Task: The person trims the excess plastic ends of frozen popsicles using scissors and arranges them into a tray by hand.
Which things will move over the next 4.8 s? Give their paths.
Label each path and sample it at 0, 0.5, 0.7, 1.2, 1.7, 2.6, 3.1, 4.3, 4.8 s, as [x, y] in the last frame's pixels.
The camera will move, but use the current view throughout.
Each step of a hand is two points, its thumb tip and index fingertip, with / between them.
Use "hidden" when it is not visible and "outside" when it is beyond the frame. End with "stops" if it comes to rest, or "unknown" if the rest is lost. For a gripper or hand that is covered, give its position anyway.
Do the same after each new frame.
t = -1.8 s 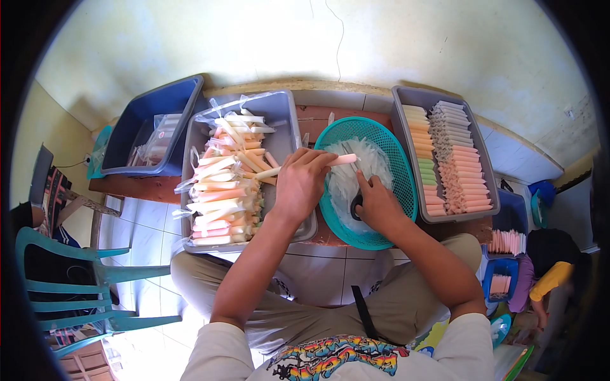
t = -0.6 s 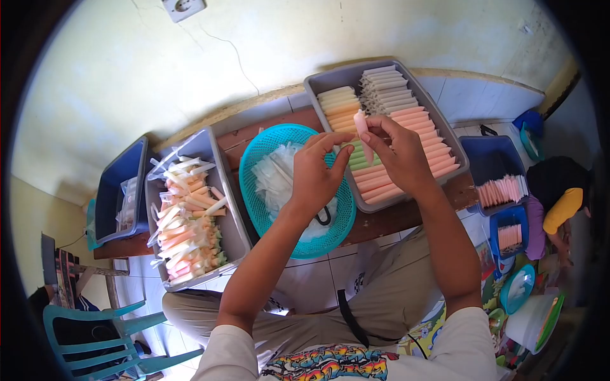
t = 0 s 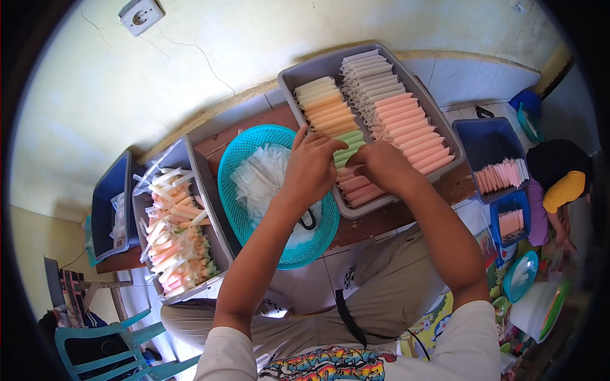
pink popsicle: [351, 171] [353, 178] [354, 177] [357, 178] [359, 175] [360, 175] [361, 174] [311, 211] hidden
left hand: [328, 152]/[342, 143] [338, 173]/[342, 175] [341, 176]/[341, 177] [342, 177]/[340, 181] [341, 183]/[336, 189] [343, 182]/[339, 185] [348, 177]/[344, 169] [209, 215]/[190, 191] [137, 210]/[131, 200]
right hand: [358, 171]/[352, 164] [364, 177]/[356, 172] [365, 174]/[355, 172] [368, 170]/[359, 170] [370, 167]/[365, 170] [369, 167]/[366, 166] [367, 158]/[364, 158] [240, 225]/[220, 198] [156, 217]/[144, 200]

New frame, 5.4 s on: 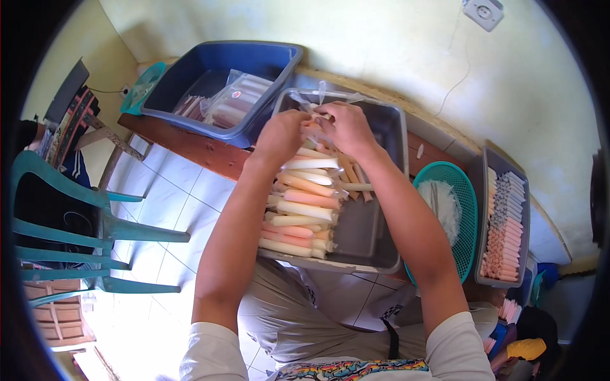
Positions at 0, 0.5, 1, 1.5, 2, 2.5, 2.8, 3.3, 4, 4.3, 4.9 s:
black-handled scissors: [437, 211] [437, 211] [437, 211] [437, 211] [437, 211] [437, 211] [437, 211] [437, 211] [435, 226] [431, 220] [436, 219]
pink popsicle: [310, 125] [316, 132] [323, 123] [325, 120] [391, 172] [431, 219] [433, 215] [439, 207] [433, 199] stops
left hand: [299, 122]/[306, 115] [308, 130]/[309, 128] [320, 127]/[320, 116] [319, 126]/[323, 116] [382, 176]/[399, 164] [420, 221]/[444, 214] [420, 218]/[446, 211] [434, 213]/[450, 206] [428, 204]/[436, 191] stops
right hand: [318, 118]/[317, 109] [324, 139]/[322, 131] [332, 123]/[332, 115] [332, 121]/[329, 109] [408, 179]/[405, 164] [454, 229]/[453, 222] [459, 226]/[458, 221] [465, 212]/[466, 209] [437, 248]/[447, 226] [424, 252]/[440, 222] [431, 250]/[446, 218]

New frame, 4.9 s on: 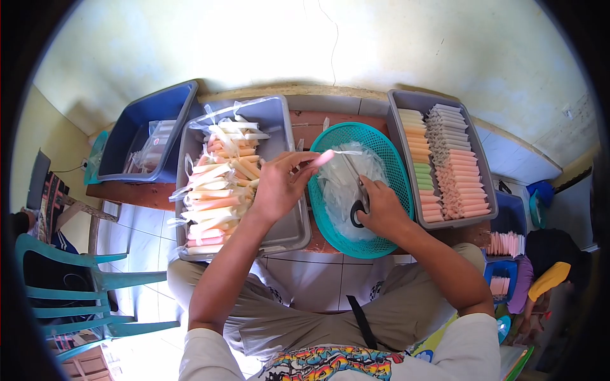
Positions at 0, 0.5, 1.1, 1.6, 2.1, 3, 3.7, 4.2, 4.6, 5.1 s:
black-handled scissors: [359, 181] [351, 176] [349, 175] [350, 176] [349, 181] [353, 182] [351, 189] [358, 207] stops
pink popsicle: [317, 163] [302, 151] [314, 160] [316, 164] [315, 166] [317, 164] [323, 165] [407, 164] [441, 168] [429, 185]
left hand: [316, 169]/[317, 156] [302, 161]/[299, 147] [312, 170]/[312, 153] [314, 173]/[313, 156] [314, 176]/[316, 161] [310, 173]/[316, 156] [319, 171]/[325, 154] [403, 170]/[405, 135] [434, 170]/[431, 154] [427, 181]/[427, 177]
right hand: [360, 213]/[363, 176] [352, 226]/[355, 174] [346, 225]/[349, 167] [347, 227]/[351, 170] [347, 227]/[350, 176] [357, 220]/[357, 181] [361, 225]/[358, 188] [412, 182]/[410, 162] [448, 177]/[446, 169] [435, 186]/[434, 184]

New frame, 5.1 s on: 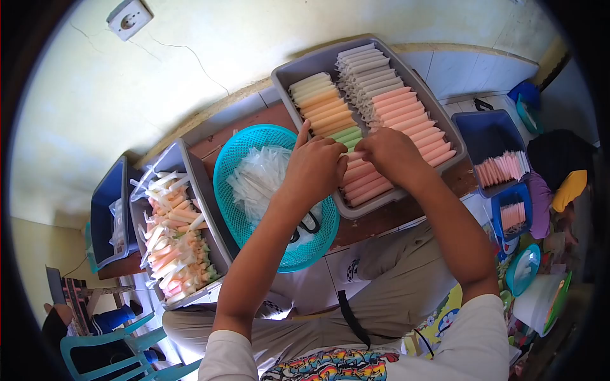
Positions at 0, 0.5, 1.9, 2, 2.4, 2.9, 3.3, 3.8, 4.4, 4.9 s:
pink popsicle: [353, 155] [356, 163] [358, 159] [357, 162] [347, 169] [347, 169] hidden hidden hidden hidden
pink popsicle: hidden hidden hidden hidden hidden hidden hidden [146, 210] [146, 211] [129, 211]
left hand: [343, 155]/[344, 149] [339, 165]/[338, 170] [343, 166]/[339, 169] [345, 160]/[344, 160] [286, 167]/[287, 158] [170, 211]/[166, 201] [131, 216]/[131, 209] [141, 215]/[138, 204] [143, 216]/[137, 205] [133, 213]/[126, 205]
right hand: [364, 153]/[363, 150] [363, 159]/[360, 161] [366, 161]/[358, 153] [366, 159]/[357, 145] [322, 165]/[314, 143] [187, 214]/[173, 196] [141, 210]/[133, 200] [148, 205]/[143, 201] [145, 204]/[140, 201] [131, 206]/[123, 200]

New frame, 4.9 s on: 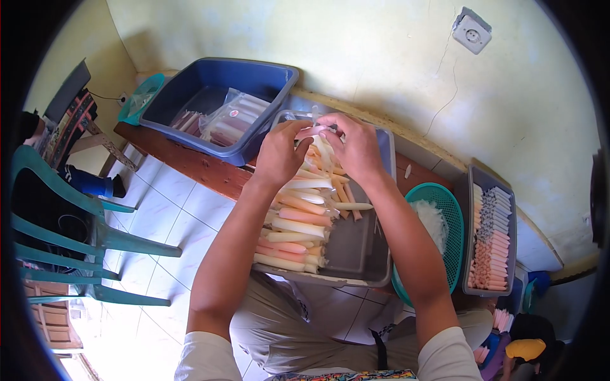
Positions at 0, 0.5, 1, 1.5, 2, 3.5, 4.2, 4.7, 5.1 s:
black-handled scissors: [419, 253] [419, 253] [419, 253] [419, 253] [419, 253] [438, 245] [439, 236] [436, 236] [429, 240]
pink popsicle: [309, 132] [376, 172] [439, 219] [433, 226] [429, 220] [422, 205] [428, 218] [427, 220] [423, 221]
left hand: [307, 137]/[307, 121] [369, 180]/[374, 164] [429, 225]/[441, 212] [428, 234]/[437, 223] [424, 227]/[434, 214] [417, 212]/[421, 199] [422, 225]/[432, 210] [420, 227]/[430, 214] [417, 228]/[429, 218]
right hand: [323, 132]/[322, 118] [391, 177]/[396, 160] [456, 225]/[459, 213] [457, 234]/[457, 225] [459, 225]/[463, 206] [428, 282]/[443, 241] [431, 280]/[445, 234] [427, 277]/[443, 235] [421, 278]/[435, 238]

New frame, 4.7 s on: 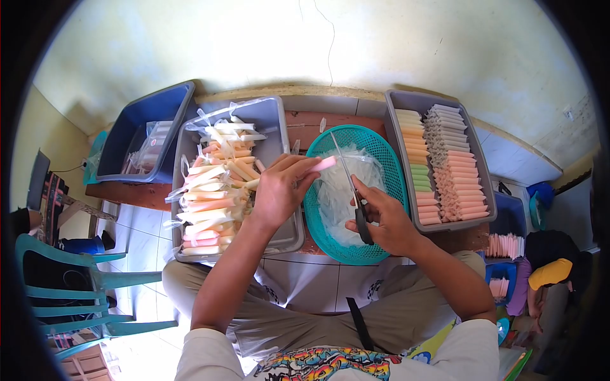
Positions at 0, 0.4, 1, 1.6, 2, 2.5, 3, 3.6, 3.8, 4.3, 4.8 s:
black-handled scissors: [351, 179] [349, 186] [353, 181] [350, 181] [348, 185] [349, 189] [366, 201] stops
pink popsicle: [318, 167] [317, 169] [317, 165] [315, 162] [316, 162] [319, 168] [415, 163] [426, 182] [422, 187] [422, 191] [427, 194]
left hand: [316, 176]/[318, 159] [315, 178]/[321, 163] [312, 174]/[317, 158] [314, 172]/[318, 147] [313, 175]/[317, 143] [318, 177]/[318, 148] [417, 168]/[406, 146] [427, 177]/[425, 174] [413, 181]/[410, 184] [407, 185]/[407, 189] [410, 191]/[412, 196]
right hand: [345, 227]/[352, 175] [340, 230]/[350, 182] [343, 222]/[356, 178] [352, 221]/[355, 182] [352, 221]/[353, 184] [352, 220]/[355, 188] [428, 176]/[426, 161] [431, 182]/[431, 178] [432, 186]/[428, 186] [431, 189]/[427, 190] [441, 206]/[432, 204]

